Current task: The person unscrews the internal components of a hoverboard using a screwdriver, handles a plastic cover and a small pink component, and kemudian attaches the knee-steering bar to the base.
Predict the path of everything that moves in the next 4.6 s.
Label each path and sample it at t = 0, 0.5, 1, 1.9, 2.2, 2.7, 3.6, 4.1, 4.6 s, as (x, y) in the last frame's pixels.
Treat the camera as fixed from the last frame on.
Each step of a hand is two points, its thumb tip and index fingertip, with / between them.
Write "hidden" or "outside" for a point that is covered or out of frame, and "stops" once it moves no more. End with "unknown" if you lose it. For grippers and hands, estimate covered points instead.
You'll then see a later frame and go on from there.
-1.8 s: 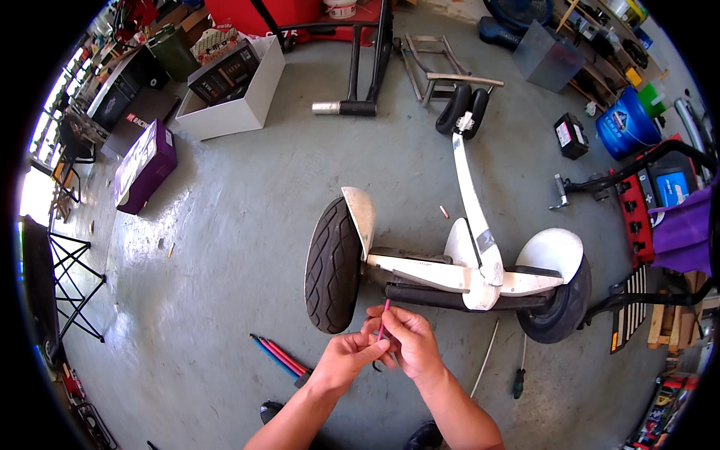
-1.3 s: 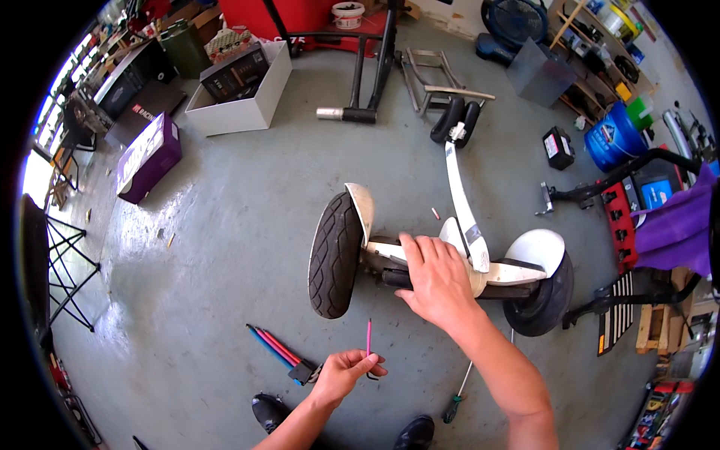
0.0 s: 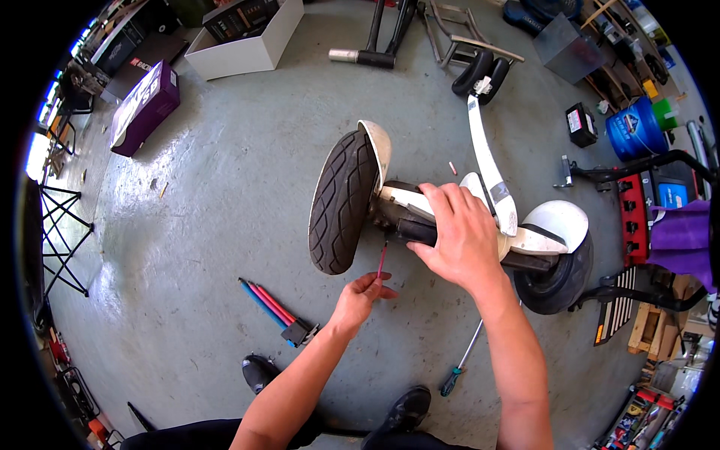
pink hex key: (380, 268) (380, 268) (379, 262) (376, 255) (372, 253) (367, 253) (370, 256) (368, 258) (362, 248)
left hand: (380, 278)/(388, 276) (381, 277)/(389, 279) (385, 275)/(381, 282) (386, 269)/(377, 274) (370, 259)/(360, 261) (373, 263)/(367, 271) (379, 267)/(372, 275) (371, 254)/(361, 256) (372, 255)/(358, 259)

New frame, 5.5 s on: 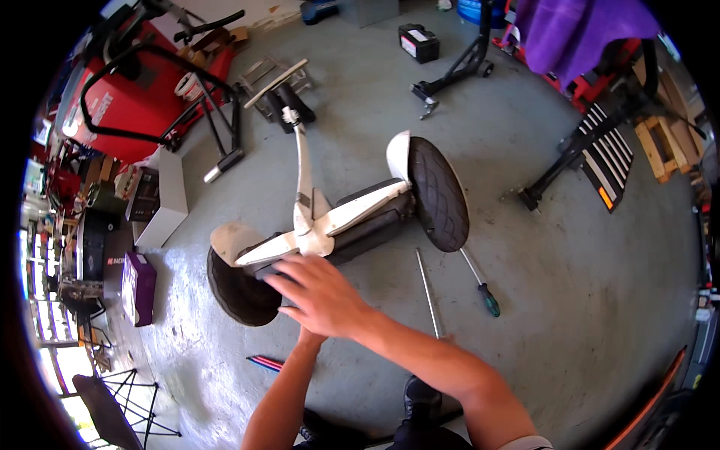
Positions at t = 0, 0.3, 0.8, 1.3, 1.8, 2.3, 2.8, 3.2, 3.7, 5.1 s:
pink hex key: (379, 275) (410, 267) (405, 258) stops
left hand: (339, 300)/(338, 305) (412, 270)/(414, 273) (407, 261)/(410, 261) (408, 259)/(412, 260) (411, 255)/(409, 260) (406, 251)/(405, 255) stops
right hand: (286, 309)/(272, 276) (416, 291)/(418, 285) (415, 282)/(416, 277) (417, 282)/(418, 274) (429, 277)/(425, 274) (405, 279)/(411, 276) (412, 265)/(412, 268) stops

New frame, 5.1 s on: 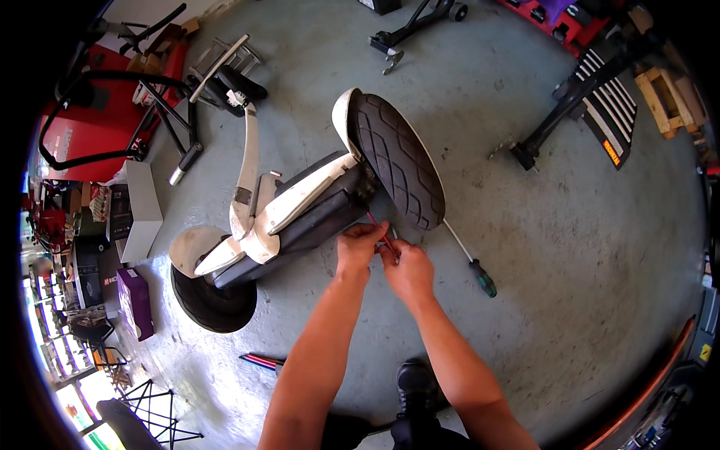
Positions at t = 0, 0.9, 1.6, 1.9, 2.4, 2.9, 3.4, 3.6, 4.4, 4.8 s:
left hand: (383, 224)/(381, 230) (382, 222)/(381, 226) (385, 220)/(383, 227) (383, 220)/(382, 227) (382, 220)/(381, 228) (384, 221)/(381, 231) (388, 233)/(389, 240) (375, 225)/(380, 234) (368, 219)/(374, 228) (370, 221)/(383, 231)
right hand: (386, 248)/(389, 249) (387, 245)/(390, 245) (391, 261)/(403, 263) (405, 246)/(399, 259) (391, 258)/(408, 264) (390, 255)/(394, 272) (402, 279)/(404, 280) (395, 276)/(398, 274) (385, 278)/(385, 275) (397, 265)/(392, 277)

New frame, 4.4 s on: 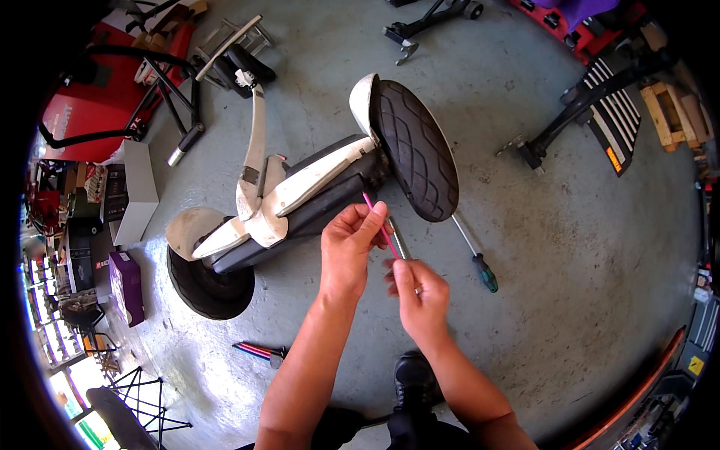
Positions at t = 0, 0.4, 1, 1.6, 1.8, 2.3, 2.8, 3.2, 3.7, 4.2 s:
right hand: (394, 267)/(393, 264) (405, 254)/(400, 266) (401, 258)/(404, 268) (397, 261)/(402, 269) (404, 255)/(400, 269) (397, 260)/(395, 271) (402, 257)/(394, 271) (406, 252)/(401, 262) (405, 253)/(404, 264) (406, 252)/(406, 254)

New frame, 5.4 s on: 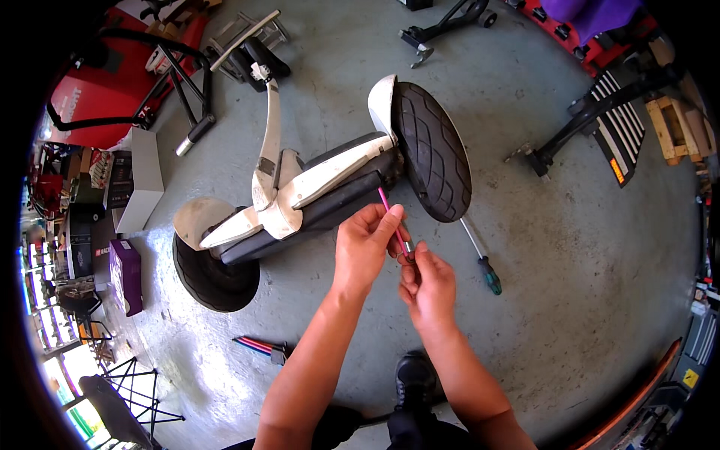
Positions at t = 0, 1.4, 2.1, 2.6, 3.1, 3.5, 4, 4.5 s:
pink hex key: (395, 224) (262, 288) (262, 282) (260, 283) (262, 283) (253, 285) (259, 286) (263, 283)
left hand: (399, 206)/(401, 223) (256, 281)/(273, 280) (260, 275)/(272, 278) (257, 274)/(269, 277) (257, 273)/(268, 277) (254, 272)/(265, 273) stops
right hand: (417, 249)/(410, 263) (278, 318)/(281, 316) (273, 312)/(275, 311) (274, 316)/(278, 312) (275, 305)/(281, 312) (260, 316)/(263, 323) (264, 318)/(272, 325) (270, 316)/(279, 322)

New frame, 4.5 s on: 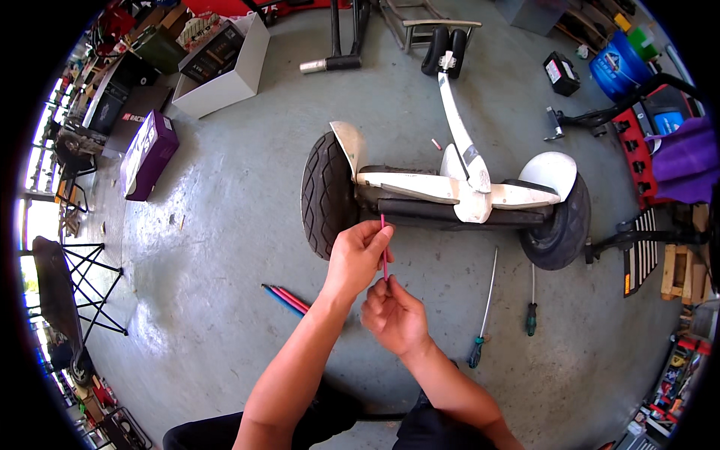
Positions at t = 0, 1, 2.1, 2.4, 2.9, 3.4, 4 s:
right hand: (376, 283)/(375, 293) (382, 283)/(380, 295) (386, 272)/(377, 287) (377, 287)/(392, 290) (380, 279)/(377, 286) (370, 289)/(383, 285) (374, 280)/(381, 290)

